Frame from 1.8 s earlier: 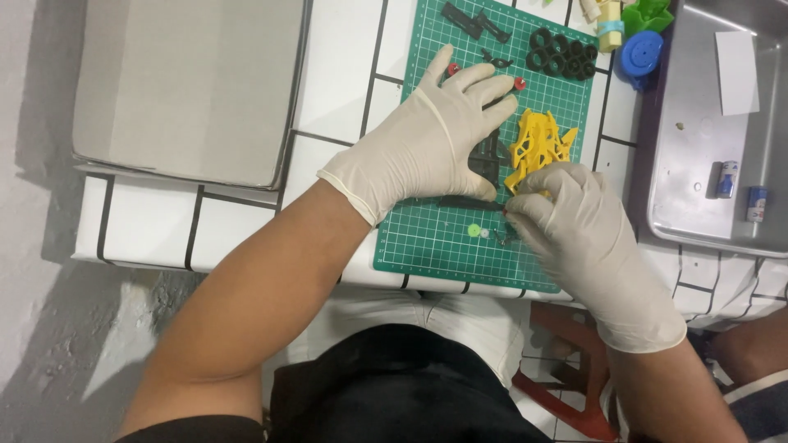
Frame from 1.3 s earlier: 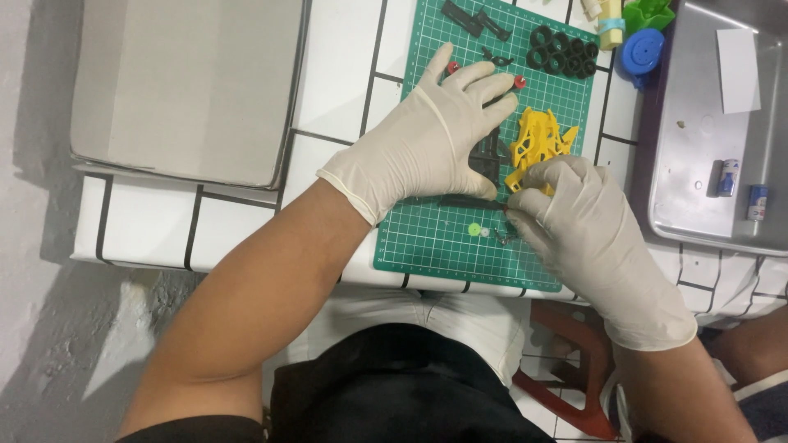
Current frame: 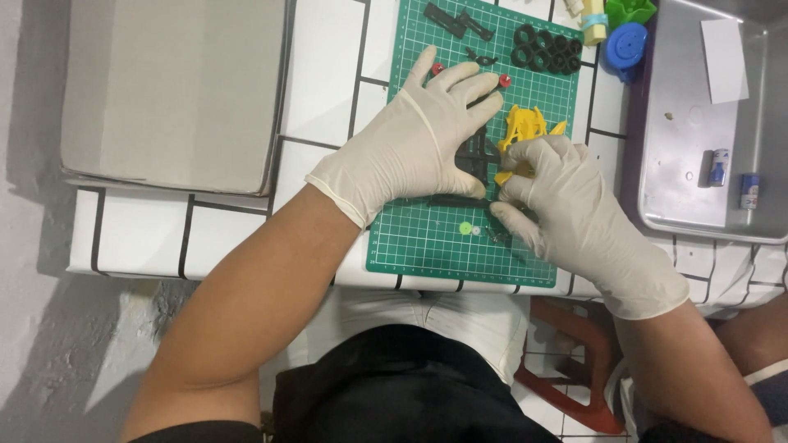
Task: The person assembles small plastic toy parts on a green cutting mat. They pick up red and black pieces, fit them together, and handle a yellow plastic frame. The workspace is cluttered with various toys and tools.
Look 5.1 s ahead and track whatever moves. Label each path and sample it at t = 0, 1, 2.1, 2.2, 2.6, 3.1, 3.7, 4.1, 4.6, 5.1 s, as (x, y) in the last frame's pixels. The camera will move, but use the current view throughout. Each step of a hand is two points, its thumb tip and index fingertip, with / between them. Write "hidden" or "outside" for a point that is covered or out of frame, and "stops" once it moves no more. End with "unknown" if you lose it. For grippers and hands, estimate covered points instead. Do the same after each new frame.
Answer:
red roller: hidden hidden (412, 103) (419, 108) (455, 135) (447, 207) (433, 205) stops
left hand: (484, 196)/(502, 97) (485, 197)/(502, 96) outside outside (460, 52)/outside (477, 161)/(493, 46) (473, 155)/(487, 51) (475, 160)/(486, 48) (439, 4)/outside outside
right hand: (492, 208)/(508, 202) (500, 204)/(510, 201) (424, 103)/(417, 84) (402, 100)/(415, 86) (456, 144)/(446, 132) (449, 217)/(441, 200) (434, 208)/(428, 193) (434, 234)/(464, 217) (451, 166)/(439, 153) (404, 150)/(405, 146)

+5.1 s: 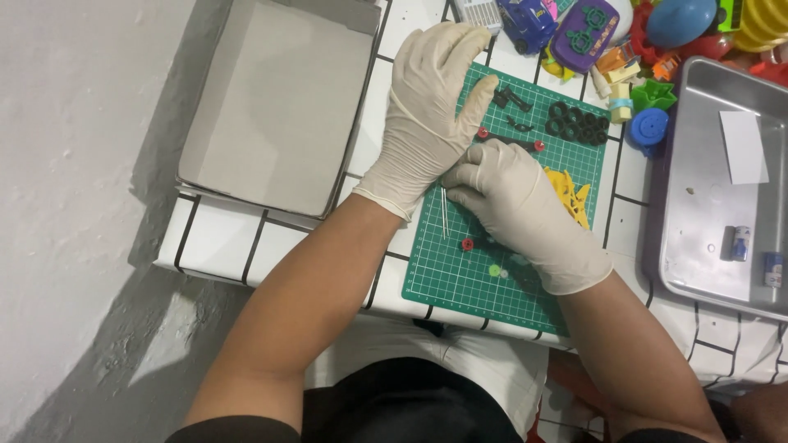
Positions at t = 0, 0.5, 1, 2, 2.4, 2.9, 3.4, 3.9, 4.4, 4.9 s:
left hand: (495, 72)/(489, 36) (502, 100)/(501, 58) (503, 207)/(520, 107) (508, 205)/(517, 112) (511, 204)/(517, 112) (506, 202)/(514, 115) (509, 208)/(514, 116) stops
right hand: (445, 192)/(446, 189) (473, 195)/(469, 191) (486, 238)/(478, 230) (469, 238)/(467, 230) (462, 237)/(468, 235) (494, 231)/(493, 254) (476, 245)/(471, 228) (469, 243)/(470, 236) (468, 248)/(469, 243) (468, 247)/(474, 245)

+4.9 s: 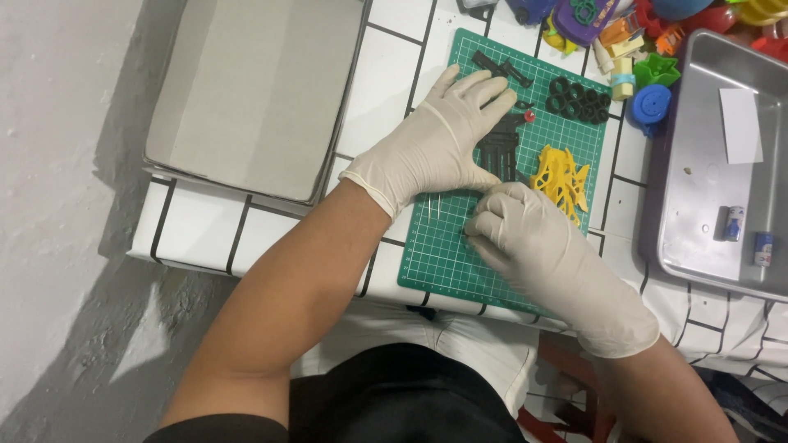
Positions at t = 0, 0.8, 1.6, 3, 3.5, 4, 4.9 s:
left hand: (507, 193)/(513, 92) (505, 191)/(525, 108) (510, 186)/(546, 107) (489, 106)/(502, 89) (500, 136)/(503, 115) (498, 139)/(500, 120) (541, 118)/(541, 104)
right hand: (467, 233)/(473, 231) (646, 79)/(646, 64) (629, 121)/(630, 94) (585, 130)/(592, 112) (583, 128)/(589, 115) (588, 127)/(592, 114) (584, 126)/(594, 110)

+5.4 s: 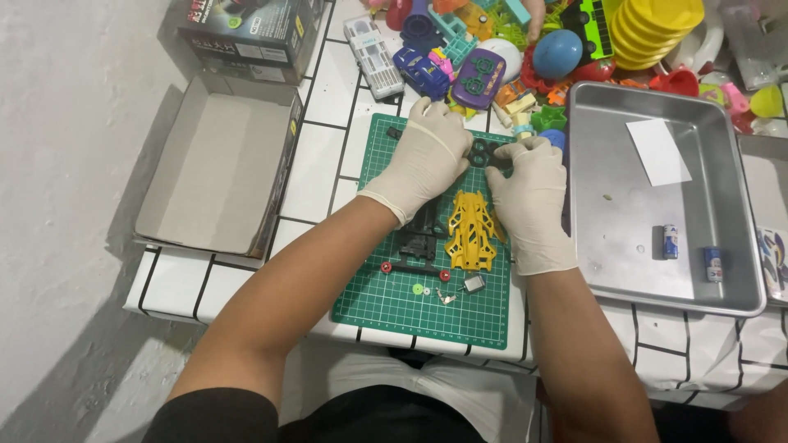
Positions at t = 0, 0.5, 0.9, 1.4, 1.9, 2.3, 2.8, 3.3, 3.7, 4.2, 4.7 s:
black rubber tire: (463, 154) (464, 151) (432, 145) (430, 151) (427, 153) (427, 151) (431, 151) stops
black wheel hub: (502, 164) (498, 153) (455, 152) (442, 159) (437, 160) (436, 156) (440, 154) (440, 156) (439, 157) (440, 157) (434, 151)
left hand: (462, 158)/(458, 156) (460, 152)/(457, 149) (437, 150)/(437, 127) (428, 154)/(439, 133) (443, 170)/(440, 134) (441, 164)/(439, 134) stops
right hand: (493, 171)/(499, 158) (500, 167)/(506, 153) (458, 164)/(463, 135) (444, 172)/(452, 152) (441, 174)/(448, 154) (441, 171)/(447, 150) (447, 172)/(456, 144) (446, 173)/(456, 148) stops

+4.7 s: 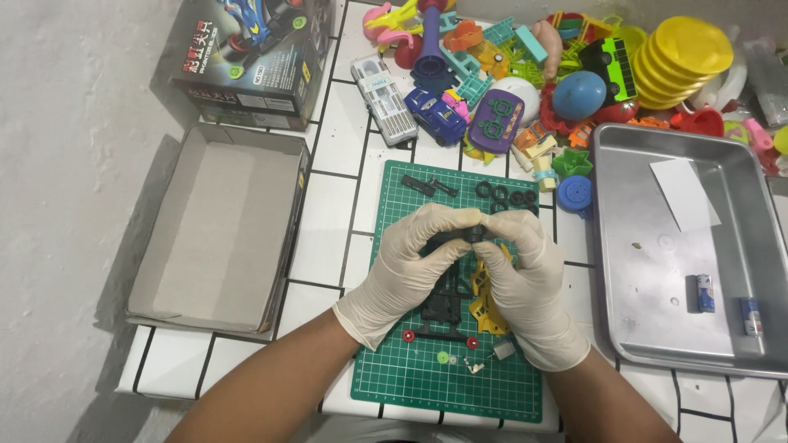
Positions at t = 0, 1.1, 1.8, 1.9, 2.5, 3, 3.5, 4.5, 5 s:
black rubber tire: (472, 233) (472, 229) (473, 226) (473, 226) (472, 223) (503, 229) (496, 233) stops
black wheel hub: (477, 233) (475, 229) (475, 226) (475, 226) (472, 223) (503, 229) (496, 233) stops
black rubber tire: (499, 207) (499, 207) (499, 207) (499, 207) (499, 207) (499, 207) (499, 207) (508, 213) (474, 214)
black wheel hub: hidden (532, 210) (532, 210) (532, 210) hidden hidden (535, 213) (538, 225) (497, 228)
left hand: (475, 238)/(476, 212) (468, 233)/(469, 208) (466, 232)/(472, 211) (466, 231)/(471, 209) (470, 227)/(469, 207) (469, 224)/(470, 202) (475, 225)/(475, 212) (510, 214)/(502, 213) (479, 216)/(479, 189)
right hand: (478, 237)/(486, 217) (474, 236)/(480, 217) (475, 234)/(479, 225) (476, 232)/(481, 225) (468, 234)/(475, 206) (500, 236)/(500, 216) (551, 219)/(540, 203) (530, 231)/(531, 211) (490, 231)/(497, 209)

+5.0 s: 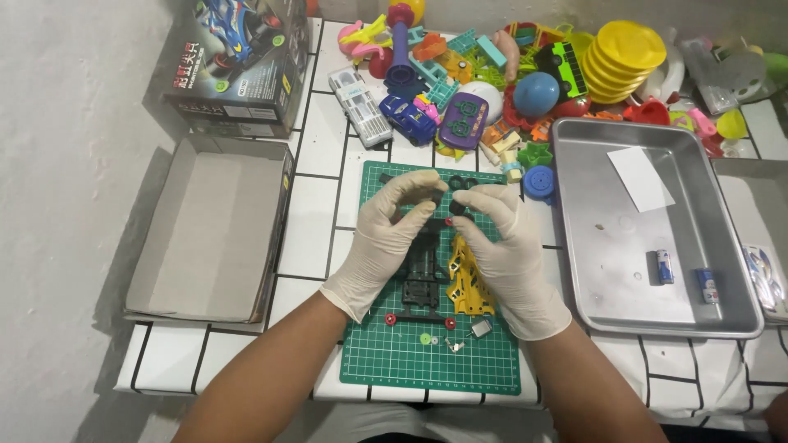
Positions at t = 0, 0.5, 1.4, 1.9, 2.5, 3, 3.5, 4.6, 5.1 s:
black rubber tire: (436, 197) (437, 204) (441, 208) (445, 209) (444, 212) (440, 204) (477, 215) hidden hidden
black wheel hub: (457, 208) (444, 207) (448, 209) (446, 207) (443, 210) (438, 202) (475, 214) hidden hidden
left hand: (440, 198)/(439, 174) (439, 204)/(442, 183) (445, 214)/(446, 189) (443, 215)/(443, 192) (444, 212)/(447, 195) (441, 207)/(440, 187) (408, 189)/(409, 169) (489, 187)/(515, 110) (536, 260)/(560, 194)
right hand: (453, 213)/(457, 193) (443, 215)/(450, 195) (445, 215)/(454, 193) (449, 214)/(457, 194) (449, 216)/(455, 206) (441, 218)/(449, 186) (476, 223)/(469, 202) (366, 404)/(387, 255) outside/(381, 327)

